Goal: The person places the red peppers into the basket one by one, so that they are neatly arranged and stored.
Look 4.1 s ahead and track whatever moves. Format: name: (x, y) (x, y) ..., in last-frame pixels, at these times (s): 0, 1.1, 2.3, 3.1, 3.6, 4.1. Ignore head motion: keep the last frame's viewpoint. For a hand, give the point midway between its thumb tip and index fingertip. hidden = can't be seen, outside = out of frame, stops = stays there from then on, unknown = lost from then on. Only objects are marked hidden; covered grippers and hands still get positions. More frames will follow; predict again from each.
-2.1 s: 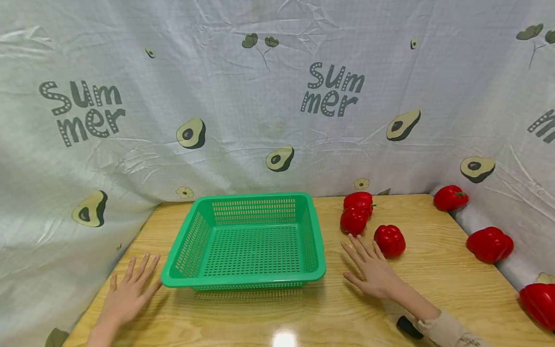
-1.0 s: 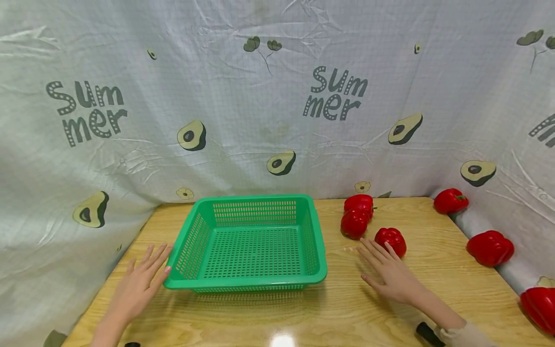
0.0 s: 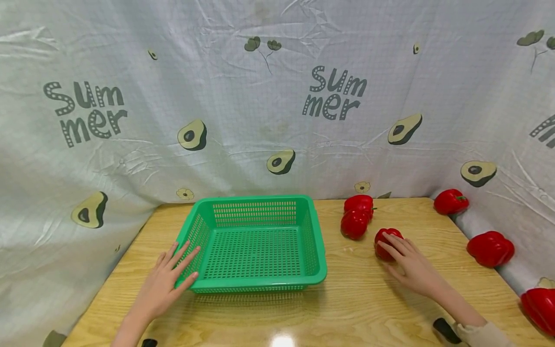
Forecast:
red bell pepper: (541, 308) (541, 308) (541, 308) (541, 308) (543, 305) (527, 293)
right hand: (378, 255) (418, 258) (495, 273) (516, 285) (516, 282) (494, 279)

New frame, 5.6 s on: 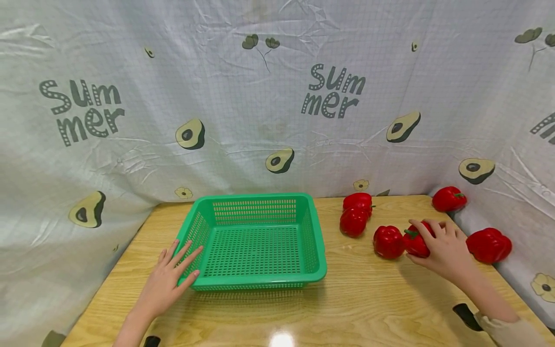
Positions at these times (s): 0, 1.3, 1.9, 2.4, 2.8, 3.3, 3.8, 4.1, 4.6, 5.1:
red bell pepper: (422, 239) (342, 220) (317, 205) (301, 204) (296, 207) (293, 211) (291, 216) (290, 221) stops
right hand: (405, 238) (329, 219) (301, 205) (287, 207) (283, 210) (280, 214) (278, 218) stops

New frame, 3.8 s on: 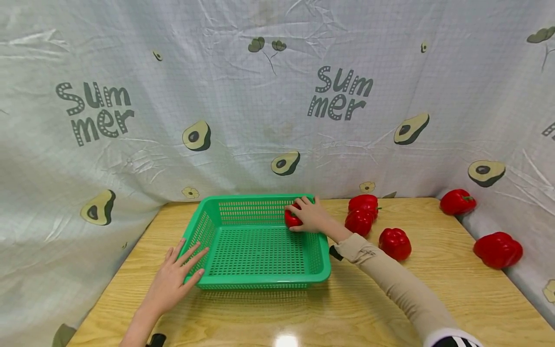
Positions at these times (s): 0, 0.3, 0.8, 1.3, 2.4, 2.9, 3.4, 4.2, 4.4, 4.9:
right hand: (283, 219) (283, 223) (283, 224) (282, 223) (303, 232) (330, 238) (353, 241) (410, 236) (430, 236) (459, 240)

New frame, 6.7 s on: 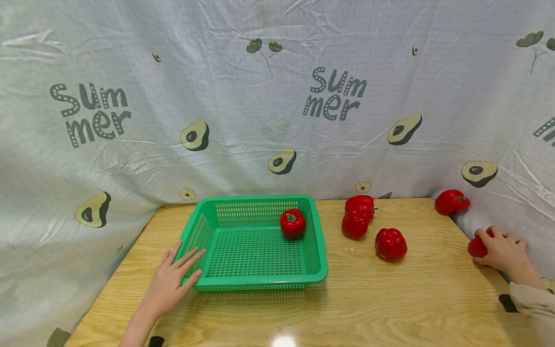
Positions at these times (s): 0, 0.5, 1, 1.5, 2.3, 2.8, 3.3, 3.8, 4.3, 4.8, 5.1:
red bell pepper: (490, 246) (489, 245) (477, 239) (458, 234) (416, 228) (404, 230) (383, 233) (353, 231) (328, 228) (306, 228) (300, 232)
right hand: (472, 247) (468, 242) (457, 237) (440, 231) (407, 228) (394, 228) (369, 231) (341, 230) (315, 227) (293, 230) (288, 235)

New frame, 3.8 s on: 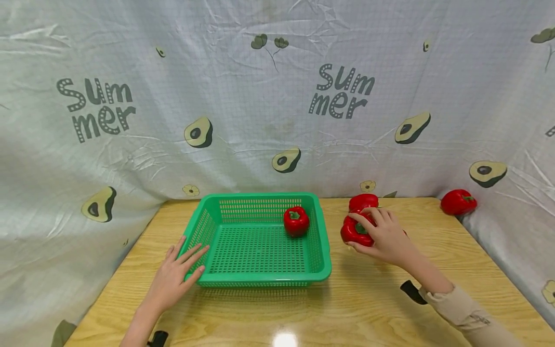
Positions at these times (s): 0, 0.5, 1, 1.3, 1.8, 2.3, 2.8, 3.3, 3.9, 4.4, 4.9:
red bell pepper: (358, 230) (332, 227) (310, 227) (304, 230) (301, 235) (299, 238) stops
right hand: (345, 229) (319, 226) (297, 229) (292, 233) (288, 238) (287, 241) (287, 244) (288, 244) (288, 243) (295, 244) (317, 244)

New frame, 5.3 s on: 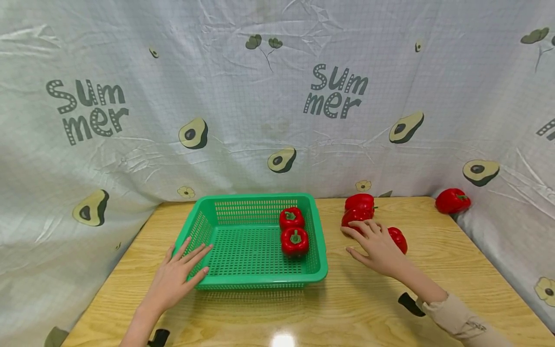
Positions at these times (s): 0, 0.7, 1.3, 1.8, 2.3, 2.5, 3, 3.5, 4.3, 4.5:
red bell pepper: (392, 242) (392, 242) (392, 242) (392, 244) (393, 245) (393, 246) (390, 247) (382, 241) (359, 231) (350, 228)
right hand: (340, 239) (373, 234) (384, 239) (389, 244) (390, 246) (390, 247) (385, 247) (379, 242) (352, 231) (341, 226)

